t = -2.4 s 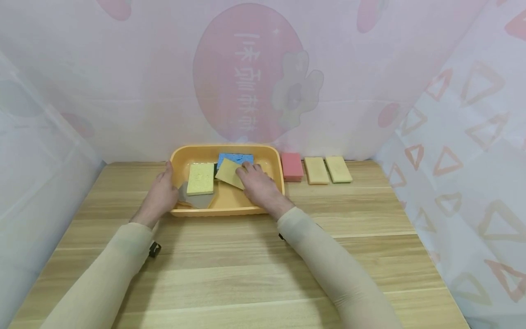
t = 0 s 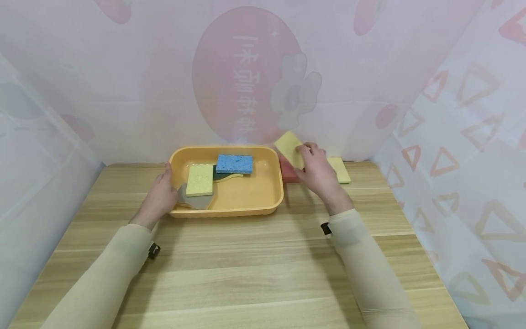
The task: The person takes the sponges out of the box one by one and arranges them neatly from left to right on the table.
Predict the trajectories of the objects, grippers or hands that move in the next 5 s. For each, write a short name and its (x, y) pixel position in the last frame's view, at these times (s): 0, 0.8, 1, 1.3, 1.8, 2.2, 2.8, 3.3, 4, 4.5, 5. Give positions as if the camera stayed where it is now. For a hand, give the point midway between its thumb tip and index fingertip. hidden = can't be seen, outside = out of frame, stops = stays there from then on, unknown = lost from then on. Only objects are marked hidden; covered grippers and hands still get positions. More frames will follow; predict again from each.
tan-yellow sponge: (291, 150) (324, 148) (331, 149) (339, 150) (353, 155) (359, 160) (362, 164) (361, 167) stops
right hand: (289, 160) (319, 158) (325, 158) (333, 160) (345, 164) (352, 167) (354, 173) (353, 175) (349, 173) (346, 166) (330, 162)

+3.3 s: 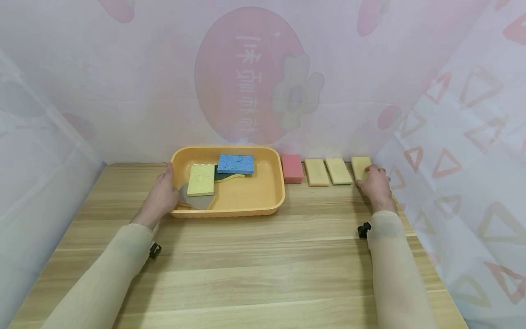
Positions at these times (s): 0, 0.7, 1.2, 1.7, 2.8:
right hand: (354, 176) (351, 173) (348, 167) (331, 163) (284, 162)

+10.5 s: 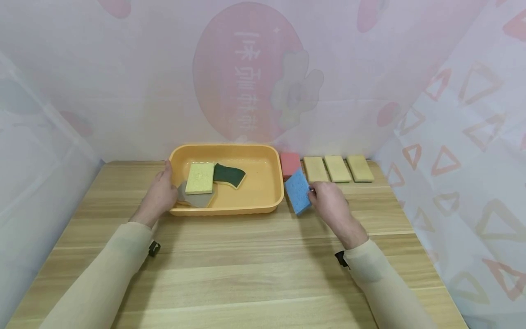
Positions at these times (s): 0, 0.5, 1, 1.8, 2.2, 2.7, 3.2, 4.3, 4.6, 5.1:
right hand: (303, 193) (302, 199) (298, 204) (293, 193) (281, 185) (266, 180) (251, 179) (226, 182) (222, 182) (220, 185)

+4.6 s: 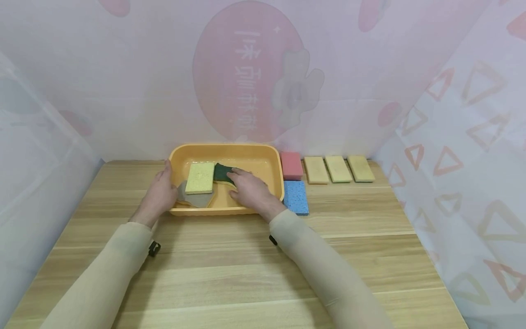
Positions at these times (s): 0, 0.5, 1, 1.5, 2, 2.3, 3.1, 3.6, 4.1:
dark green and yellow scouring sponge: (226, 175) (226, 173) (227, 176) (230, 178) (234, 182) (234, 182) (233, 178) stops
right hand: (222, 182) (220, 184) (222, 185) (226, 189) (229, 191) (228, 192) (231, 183) (236, 174) (240, 171)

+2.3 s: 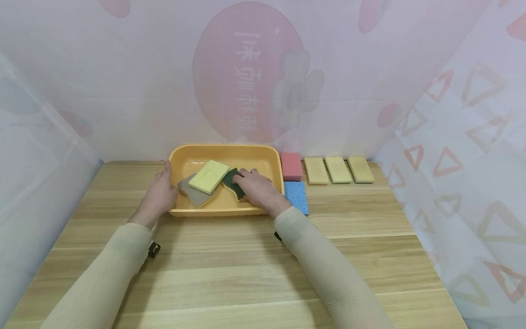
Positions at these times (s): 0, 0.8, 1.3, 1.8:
right hand: (228, 192) (231, 184) (236, 175) (240, 171)

